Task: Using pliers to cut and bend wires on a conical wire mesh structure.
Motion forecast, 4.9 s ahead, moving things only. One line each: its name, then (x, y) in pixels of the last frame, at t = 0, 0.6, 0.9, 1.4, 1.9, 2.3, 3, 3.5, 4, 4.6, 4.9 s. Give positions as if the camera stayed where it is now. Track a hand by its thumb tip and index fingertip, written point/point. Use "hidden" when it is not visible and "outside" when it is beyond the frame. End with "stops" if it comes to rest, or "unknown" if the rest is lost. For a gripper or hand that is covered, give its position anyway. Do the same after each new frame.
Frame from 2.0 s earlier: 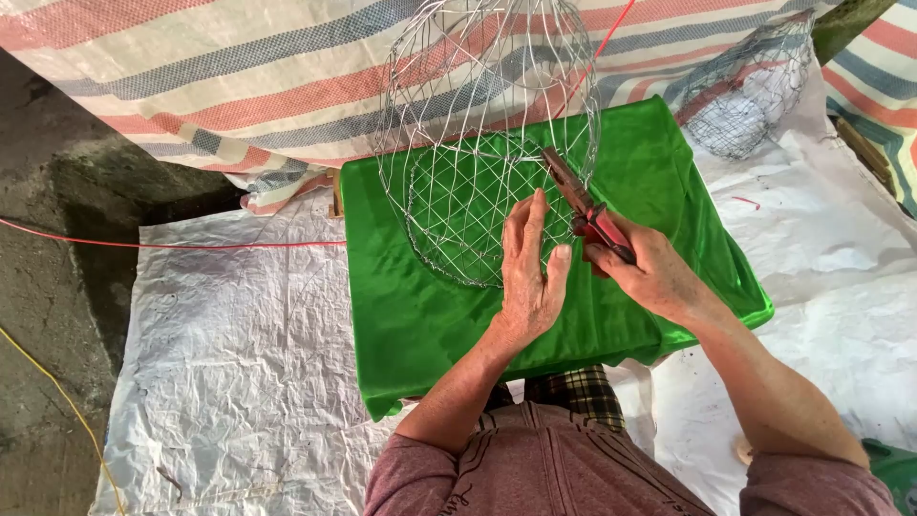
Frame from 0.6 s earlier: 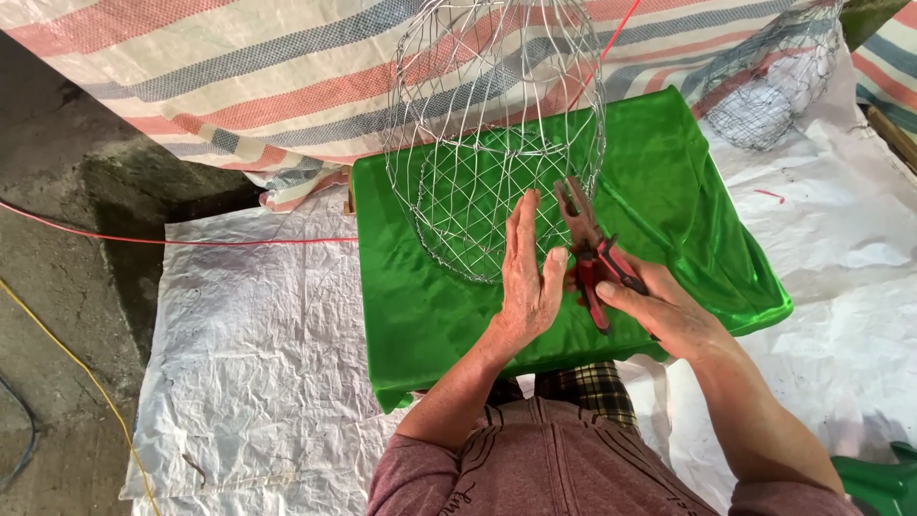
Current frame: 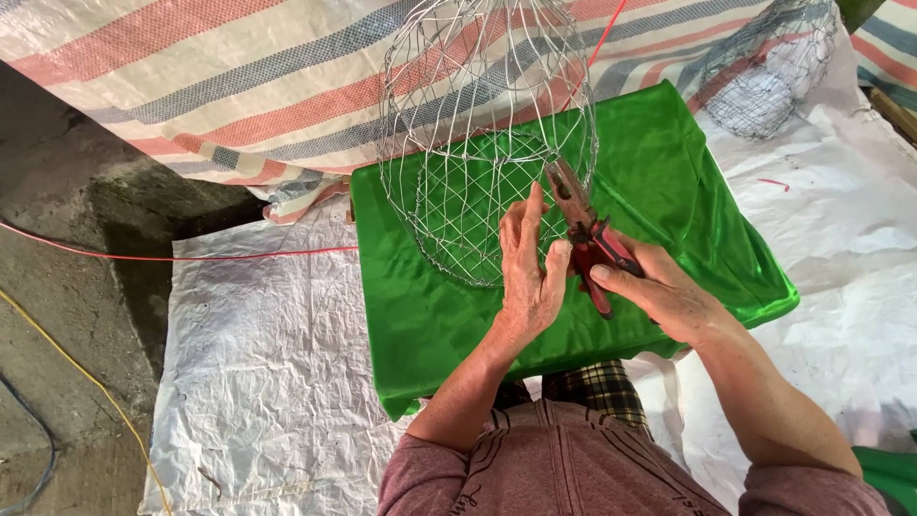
red and black pliers: (586, 234) (600, 215) (603, 213) (609, 207) (606, 207) (602, 207) (604, 205) (605, 205) (604, 214) (614, 235) (608, 212)
conical wire mesh cage: (489, 132) (484, 131) (477, 132) (474, 132) (464, 136) (464, 136) (466, 133) (468, 134) (474, 133) stops
left hand: (562, 242)/(538, 185) (564, 237)/(537, 188) (565, 240)/(535, 190) (563, 240)/(533, 189) (555, 242)/(527, 190) (555, 242)/(528, 189) (554, 239)/(529, 187) (556, 239)/(530, 188) (558, 238)/(533, 187) (529, 242)/(493, 194) (541, 246)/(489, 199)
right hand: (583, 271)/(584, 277) (613, 256)/(606, 252) (620, 255)/(615, 258) (625, 255)/(630, 250) (620, 246)/(624, 257) (616, 247)/(624, 256) (616, 247)/(614, 249) (620, 249)/(628, 244) (618, 262)/(618, 250) (630, 282)/(607, 273) (619, 255)/(618, 263)

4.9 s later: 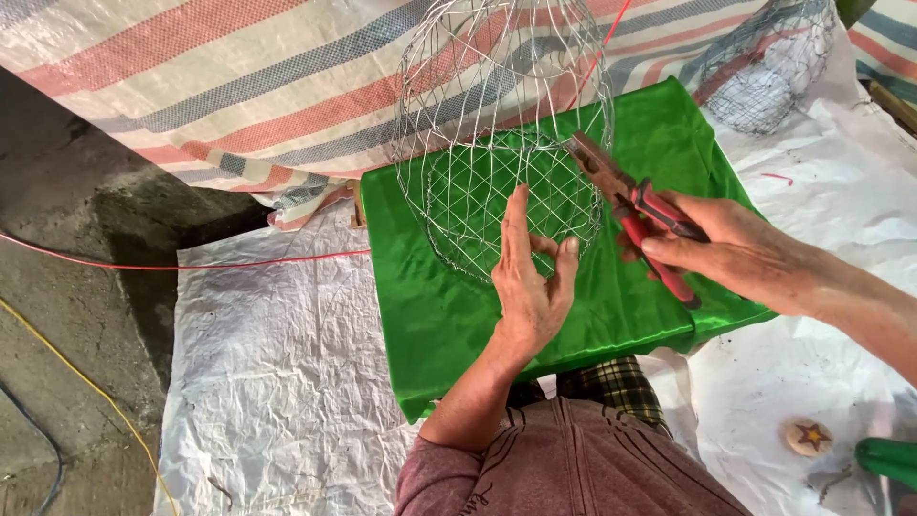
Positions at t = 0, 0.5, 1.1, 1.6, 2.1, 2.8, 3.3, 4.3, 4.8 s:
red and black pliers: (635, 205) (625, 200) (627, 210) (620, 199) (617, 189) (620, 188) (611, 197) (660, 234) (588, 273)
conical wire mesh cage: (503, 129) (502, 127) (506, 125) (501, 126) (500, 128) (501, 129) (500, 128) (491, 160) (490, 136)
left hand: (568, 240)/(516, 194) (585, 235)/(530, 187) (596, 236)/(542, 182) (595, 238)/(540, 185) (596, 242)/(542, 186) (596, 243)/(542, 187) (600, 245)/(538, 188) (454, 256)/(425, 228) (536, 306)/(542, 290)
right hand: (648, 247)/(646, 256) (638, 240)/(635, 246) (644, 248)/(635, 247) (630, 236)/(638, 244) (631, 228)/(635, 229) (640, 227)/(637, 232) (633, 238)/(633, 242) (655, 262)/(638, 239) (587, 302)/(564, 273)

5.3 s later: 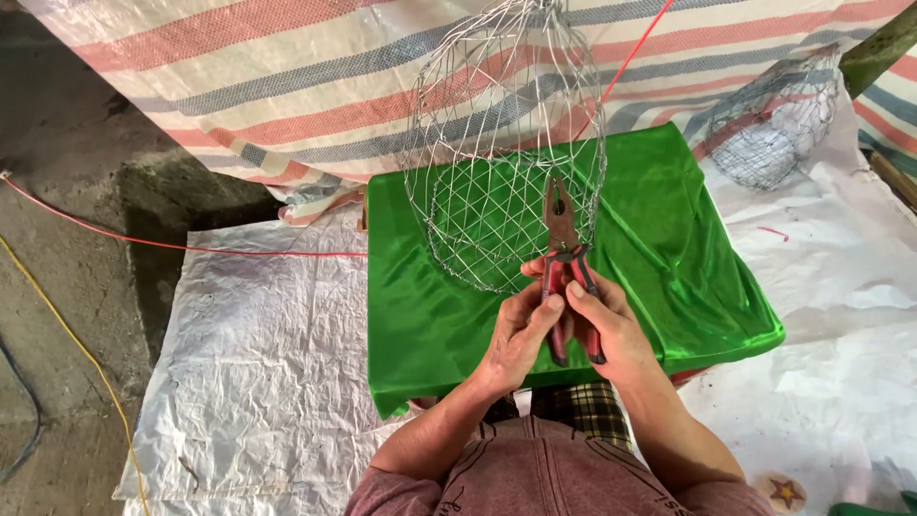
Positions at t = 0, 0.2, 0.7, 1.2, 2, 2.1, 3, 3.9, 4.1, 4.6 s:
red and black pliers: (565, 259) (555, 256) (567, 221) (565, 211) (565, 207) (568, 207) (572, 202) (573, 192) stops
conical wire mesh cage: (504, 145) (504, 145) (504, 145) (504, 145) (504, 145) (504, 145) (523, 138) stops
left hand: (561, 294)/(571, 319) (543, 285)/(554, 311) (548, 255)/(578, 257) (542, 243)/(577, 254) (539, 242)/(577, 266) (541, 243)/(579, 267) (538, 170)/(520, 126) (554, 171)/(530, 154) stops
right hand: (569, 288)/(539, 267) (556, 272)/(537, 277) (592, 228)/(564, 251) (593, 223)/(536, 213) (581, 205)/(563, 228) (578, 204)/(559, 222) (573, 229)/(557, 224) (577, 215)/(556, 215) (570, 221)/(555, 219) (582, 221)/(547, 210)

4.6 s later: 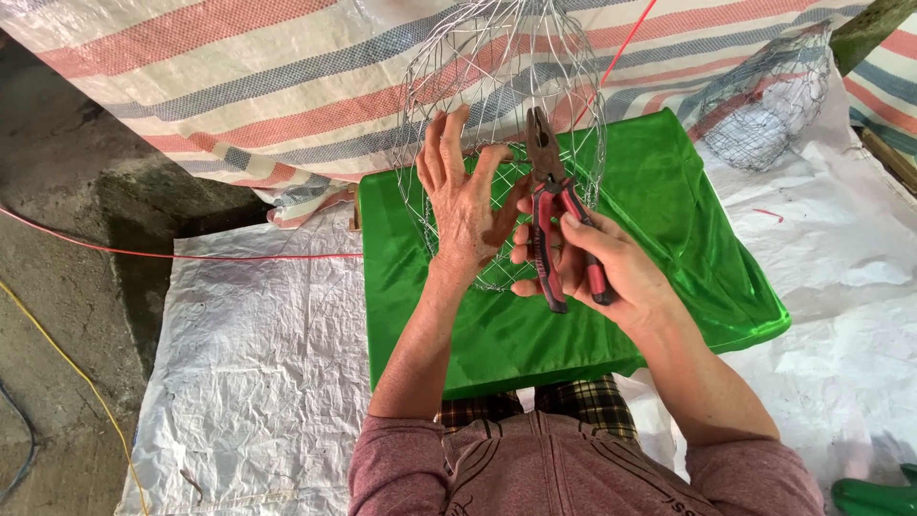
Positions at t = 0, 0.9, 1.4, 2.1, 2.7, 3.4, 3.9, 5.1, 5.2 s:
red and black pliers: (553, 193) (580, 229) (621, 203) (590, 250) (526, 283) (392, 222) (371, 158) (389, 139) (386, 136)
left hand: (536, 170)/(508, 157) (528, 168)/(507, 156) (532, 172)/(512, 150) (567, 306)/(562, 283) (537, 321)/(545, 317) (397, 262)/(384, 261) (361, 204)/(355, 196) (385, 185)/(367, 161) (383, 183)/(364, 158)
right hand: (568, 219)/(531, 209) (606, 249)/(557, 239) (623, 240)/(637, 210) (587, 290)/(591, 287) (552, 290)/(542, 268) (588, 132)/(602, 87) (606, 144)/(615, 103) (574, 164)/(608, 115) (574, 164)/(608, 114)

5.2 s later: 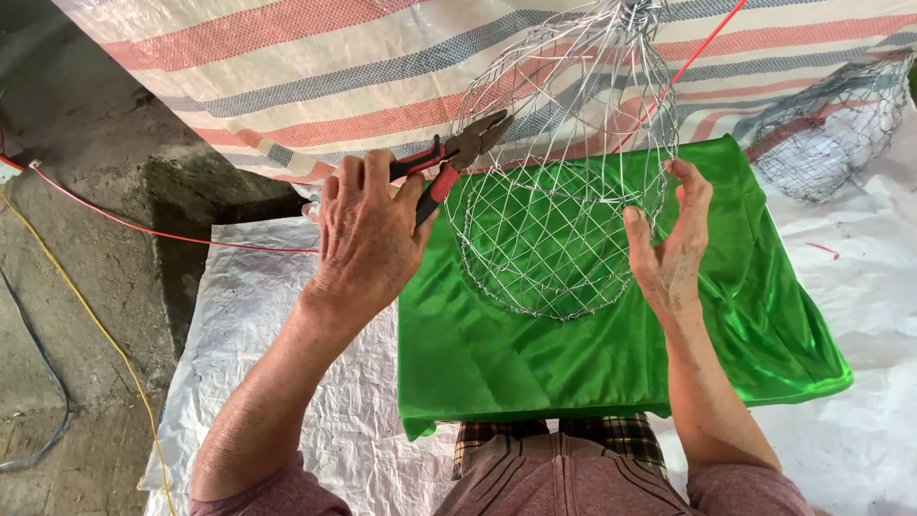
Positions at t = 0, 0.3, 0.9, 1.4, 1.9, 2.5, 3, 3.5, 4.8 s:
red and black pliers: (438, 161) (442, 164) (442, 169) (433, 166) (439, 187) (447, 185) (439, 169) (439, 175) (490, 243)
left hand: (430, 207)/(414, 181) (433, 210)/(419, 183) (430, 212)/(420, 197) (421, 214)/(410, 194) (432, 235)/(414, 211) (439, 230)/(424, 219) (412, 199)/(402, 215) (418, 211)/(419, 215) (477, 285)/(501, 309)
right hand: (631, 205)/(672, 157) (631, 201)/(672, 157) (634, 202)/(672, 157) (634, 201)/(671, 159) (632, 203)/(669, 161) (632, 203)/(669, 159) (631, 201)/(667, 160) (631, 200)/(665, 158) (643, 229)/(706, 184)

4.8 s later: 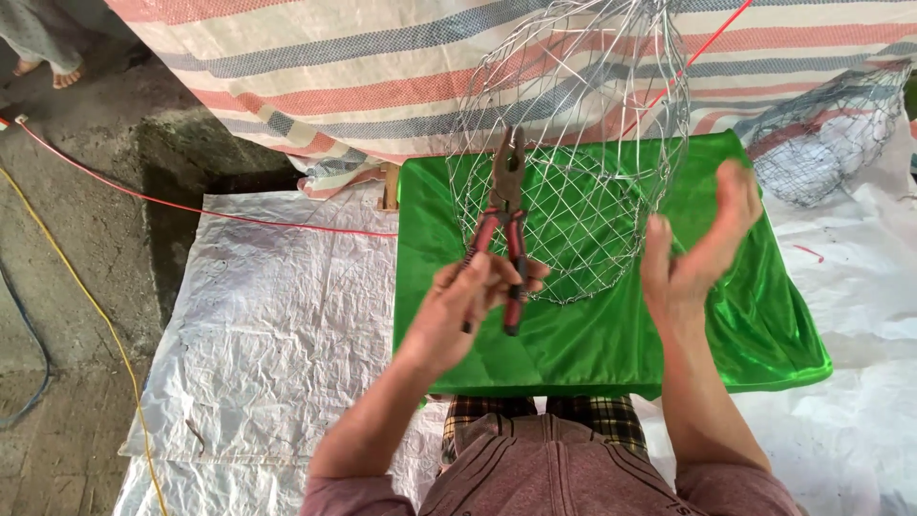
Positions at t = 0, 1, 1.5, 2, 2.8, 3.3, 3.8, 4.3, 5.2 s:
red and black pliers: (503, 218) (545, 215) (532, 197) (530, 186) (533, 182) (532, 185) (537, 183) (535, 184) (546, 179)
left hand: (487, 260)/(510, 285) (535, 255)/(565, 284) (522, 233)/(544, 269) (515, 220)/(534, 258) (452, 240)/(483, 261) (500, 235)/(484, 213) (534, 234)/(517, 221) (516, 223)/(509, 196) (537, 239)/(521, 219)
right hand: (657, 213)/(725, 170) (559, 220)/(555, 278) (555, 203)/(539, 270) (550, 203)/(532, 256) (530, 202)/(506, 185) (523, 200)/(518, 194) (511, 199)/(522, 197) (531, 181)/(518, 198) (539, 193)/(522, 192)

